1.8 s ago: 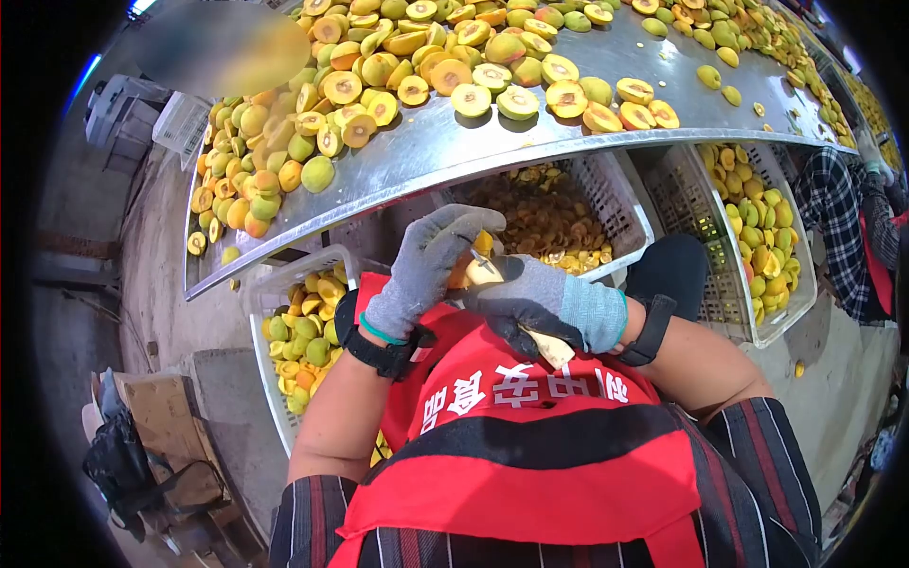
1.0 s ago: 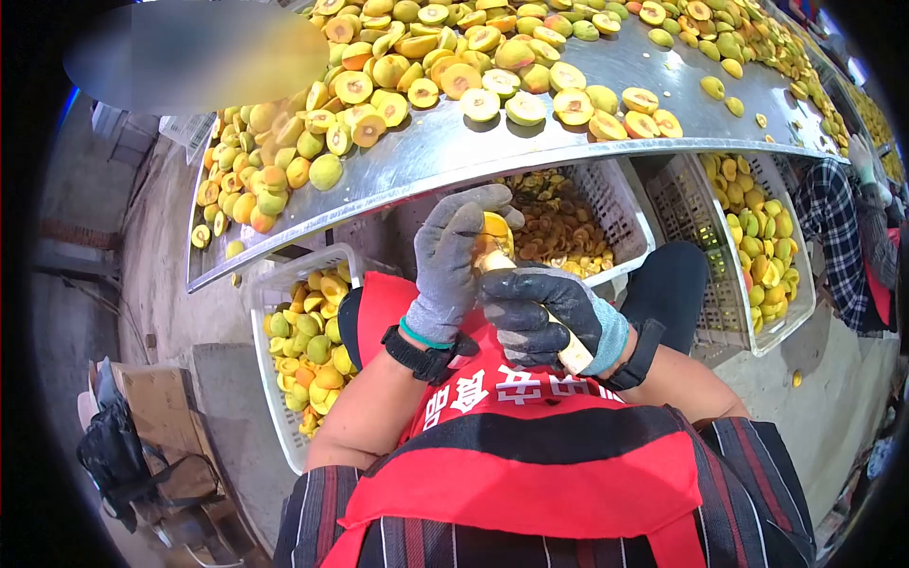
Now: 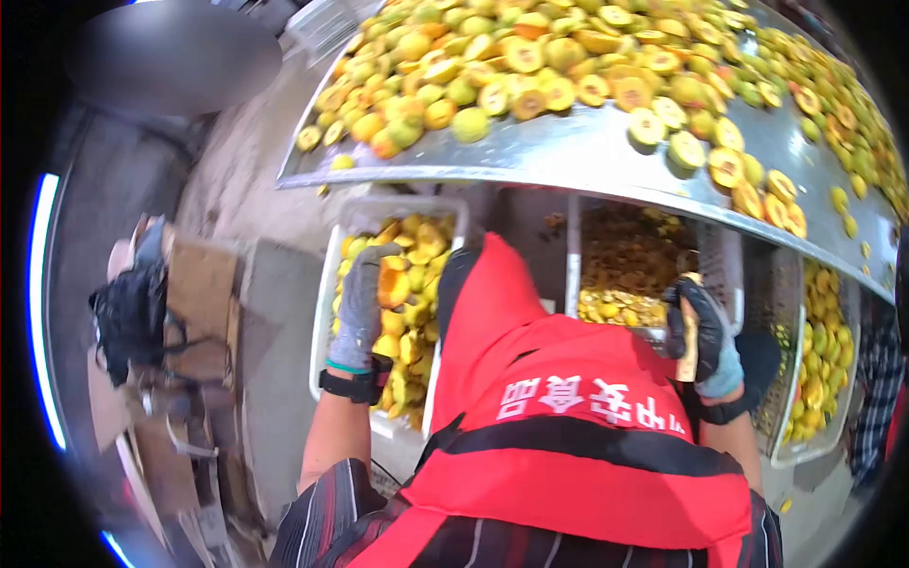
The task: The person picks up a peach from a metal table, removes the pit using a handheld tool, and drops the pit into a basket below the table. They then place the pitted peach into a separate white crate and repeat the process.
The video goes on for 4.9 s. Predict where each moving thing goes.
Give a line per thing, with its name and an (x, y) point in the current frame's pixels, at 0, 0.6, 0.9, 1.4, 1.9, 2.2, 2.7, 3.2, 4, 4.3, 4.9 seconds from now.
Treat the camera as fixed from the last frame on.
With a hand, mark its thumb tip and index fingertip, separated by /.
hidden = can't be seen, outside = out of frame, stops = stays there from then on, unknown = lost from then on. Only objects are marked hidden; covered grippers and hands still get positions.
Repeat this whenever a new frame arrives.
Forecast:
wooden-handled pitting tool: (687, 327) (652, 330) (652, 334) (701, 307) (732, 309) (687, 311) (660, 296) (648, 299) (670, 296) (652, 290) (619, 305)
yellow-orange peach half: (528, 102) (528, 102) (528, 102) (528, 102) (559, 106) (617, 223) (636, 262) (638, 263) (598, 256) (605, 260) (613, 277)
left hand: (372, 257)/(398, 256) (418, 273)/(414, 263) (416, 269)/(416, 269) (526, 122)/(516, 86) (575, 107)/(561, 95) (613, 214)/(632, 207) (644, 257)/(647, 220) (648, 264)/(653, 220) (567, 199)/(634, 225) (589, 227)/(635, 240) (631, 265)/(635, 255)
right hand: (690, 285)/(674, 297) (653, 286)/(639, 299) (654, 295)/(642, 308) (709, 276)/(692, 285) (742, 277)/(726, 280) (669, 300)/(667, 299) (643, 308)/(659, 298) (625, 312)/(641, 292) (650, 314)/(665, 291) (640, 309)/(652, 288) (613, 332)/(612, 312)

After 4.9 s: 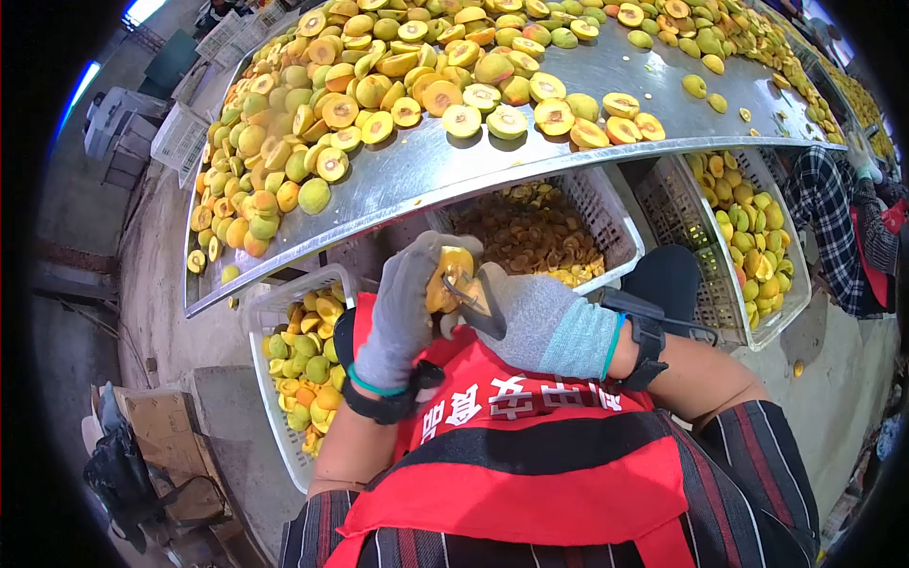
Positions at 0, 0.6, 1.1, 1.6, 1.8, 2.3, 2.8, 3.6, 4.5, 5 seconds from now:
wooden-handled pitting tool: (476, 297) (491, 284) (486, 294) (526, 319) (528, 310) (535, 277) (530, 296) (471, 253) (474, 291) (484, 311)
yellow-orange peach half: (449, 277) (456, 243) (464, 258) (468, 252) (471, 243) (352, 268) hidden hidden hidden hidden
green peach half: (314, 196) (314, 196) (314, 196) (314, 196) (314, 196) (314, 196) (314, 196) (411, 249) (449, 266) (449, 272)
left hand: (448, 260)/(461, 247) (456, 253)/(444, 198) (463, 267)/(463, 218) (445, 247)/(477, 214) (448, 237)/(480, 201) (309, 268)/(348, 243) (294, 207)/(279, 195) (346, 220)/(424, 203) (426, 245)/(443, 221) (448, 250)/(468, 235)
right hand: (481, 323)/(473, 305) (468, 287)/(479, 292) (475, 325)/(475, 304) (486, 292)/(478, 318) (495, 284)/(491, 305) (508, 277)/(509, 274) (512, 267)/(505, 268) (463, 276)/(479, 246) (455, 305)/(462, 291) (460, 340)/(464, 339)

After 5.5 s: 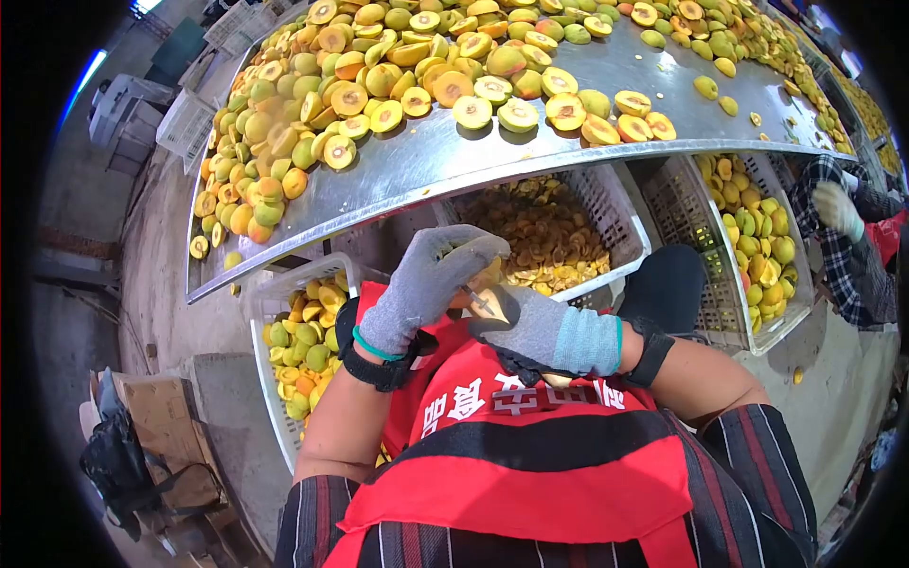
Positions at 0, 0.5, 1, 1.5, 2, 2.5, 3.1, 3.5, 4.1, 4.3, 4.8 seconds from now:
wooden-handled pitting tool: (491, 308) (519, 322) (564, 284) (554, 274) (552, 274) (516, 257) (501, 258) (488, 274) (488, 276) (517, 306) (520, 313)
green peach half: (480, 275) (477, 243) (394, 246) hidden hidden hidden hidden hidden hidden hidden hidden
yellow-green peach half: (339, 152) (339, 152) (339, 152) (339, 152) (363, 161) (463, 231) (457, 244) (467, 244) (478, 239) (471, 238) (483, 236)
left hand: (489, 243)/(502, 251) (450, 218)/(494, 204) (335, 228)/(395, 200) (287, 218)/(279, 208) (368, 173)/(363, 152) (484, 247)/(474, 200) (438, 228)/(473, 198) (445, 215)/(483, 212) (470, 215)/(492, 218) (477, 216)/(499, 219) (472, 208)/(494, 204)
right hand: (471, 331)/(477, 328) (483, 293)/(489, 319) (552, 229)/(540, 258) (547, 241)/(531, 259) (541, 238)/(526, 259) (493, 230)/(486, 222) (483, 275)/(499, 268) (482, 297)/(480, 278) (474, 301)/(475, 283) (477, 303)/(479, 314) (478, 284)/(486, 309)

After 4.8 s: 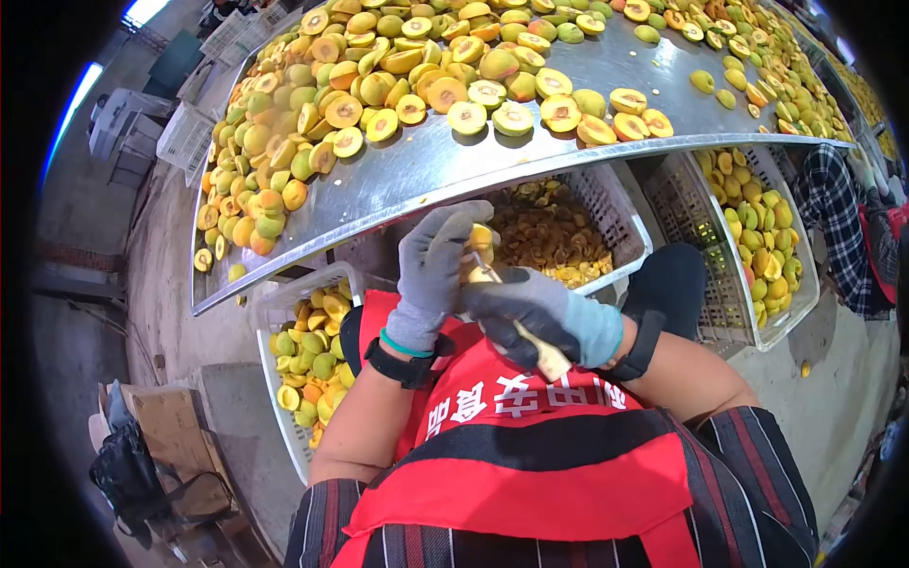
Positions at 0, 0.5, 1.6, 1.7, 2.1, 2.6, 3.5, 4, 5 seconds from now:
wooden-handled pitting tool: (516, 321) (513, 315) (555, 287) (558, 295) (548, 285) (530, 285) (481, 262) (484, 267) (498, 276)
yellow-green peach half: (479, 244) (485, 244) (377, 267) (328, 316) hidden hidden hidden hidden hidden
orange peach half: (263, 241) (263, 241) (263, 241) (263, 241) (263, 241) (310, 192) (446, 238) (455, 241) (429, 250)
yellow-green peach half: (270, 224) (270, 224) (270, 224) (270, 224) (270, 224) (342, 209) (358, 207) stops
left hand: (465, 218)/(488, 212) (469, 214)/(496, 219) (329, 245)/(382, 234) (330, 320)/(314, 297) (256, 232)/(236, 220) (298, 176)/(313, 180) (421, 230)/(436, 200) (407, 214)/(453, 207) (380, 247)/(404, 214)
right hand: (473, 293)/(482, 318) (471, 303)/(478, 317) (531, 270)/(519, 272) (537, 257)/(519, 264) (550, 228)/(524, 279) (527, 239)/(507, 271) (464, 273)/(474, 273) (458, 274)/(467, 276) (485, 304)/(499, 272)

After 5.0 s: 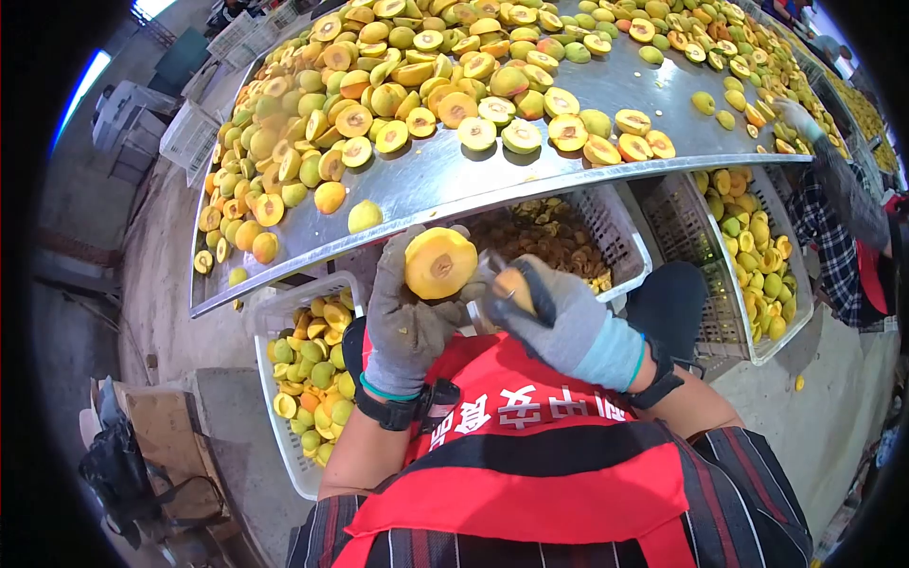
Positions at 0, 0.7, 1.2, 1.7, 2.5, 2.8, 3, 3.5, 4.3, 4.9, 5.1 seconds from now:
wooden-handled pitting tool: (513, 290) (497, 284) (497, 302) (494, 301) (549, 317) (560, 265) (583, 287) (582, 300) (611, 292) (598, 275) (589, 279)
orange peach half: (440, 263) (455, 261) (465, 268) (471, 262) (498, 252) (537, 240) (546, 235) (547, 235) (556, 246) (385, 291) hidden
left hand: (398, 258)/(421, 226) (447, 263)/(453, 222) (453, 244)/(471, 226) (455, 231)/(473, 221) (518, 230)/(515, 219) (554, 203)/(555, 209) (564, 209)/(559, 207) (573, 228)/(565, 205) (561, 210)/(576, 217) (365, 271)/(382, 267) (323, 331)/(313, 324)
right hand: (499, 316)/(513, 286) (476, 307)/(491, 288) (472, 317)/(475, 313) (470, 325)/(466, 307) (511, 311)/(514, 317) (544, 274)/(543, 288) (559, 276)/(556, 288) (554, 293)/(552, 302) (585, 272)/(590, 282) (588, 235)/(574, 258) (578, 243)/(564, 268)

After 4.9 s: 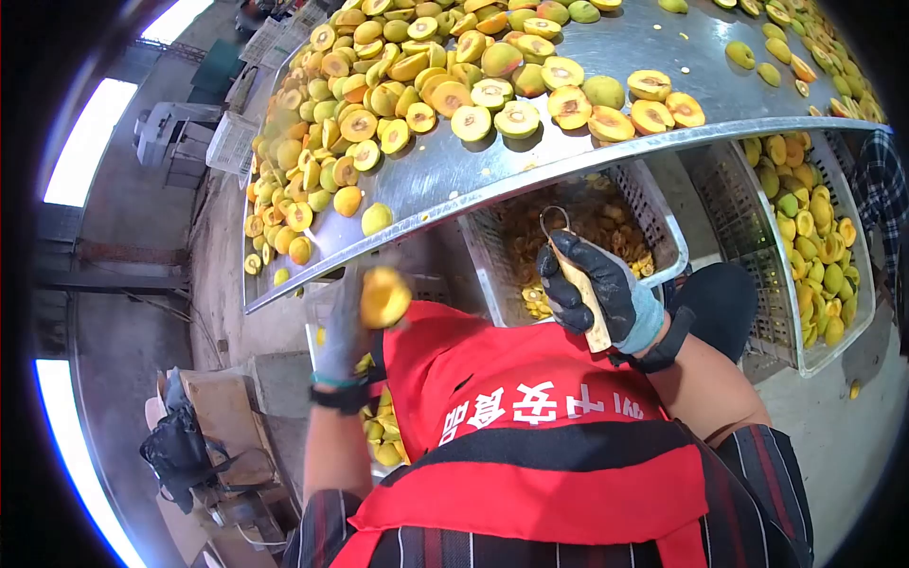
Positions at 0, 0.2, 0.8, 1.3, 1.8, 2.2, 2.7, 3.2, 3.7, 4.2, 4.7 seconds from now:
wooden-handled pitting tool: (579, 287) (563, 294) (549, 283) (545, 268) (567, 282) (573, 255) (548, 280) (536, 285) (533, 293) (559, 333) (574, 329)
yellow-green peach half: (376, 220) (376, 220) (418, 181) (498, 251) (502, 247) (492, 262) (507, 253) (521, 259) (530, 268) (536, 264) (536, 259)
left hand: (353, 286)/(378, 275) (335, 333)/(331, 324) (410, 179)/(413, 156) (463, 220)/(522, 213) (465, 223)/(498, 200) (465, 226)/(508, 217) (497, 231)/(514, 212) (505, 242)/(520, 216) (539, 241)/(552, 233) (543, 244)/(555, 241) (527, 229)/(555, 222)
right hand: (568, 239)/(549, 268) (550, 252)/(535, 281) (532, 252)/(524, 272) (522, 272)/(533, 280) (528, 254)/(536, 273) (542, 250)/(548, 243) (523, 277)/(529, 291) (514, 303)/(523, 283) (518, 297)/(523, 293) (523, 314)/(530, 328) (553, 324)/(527, 323)

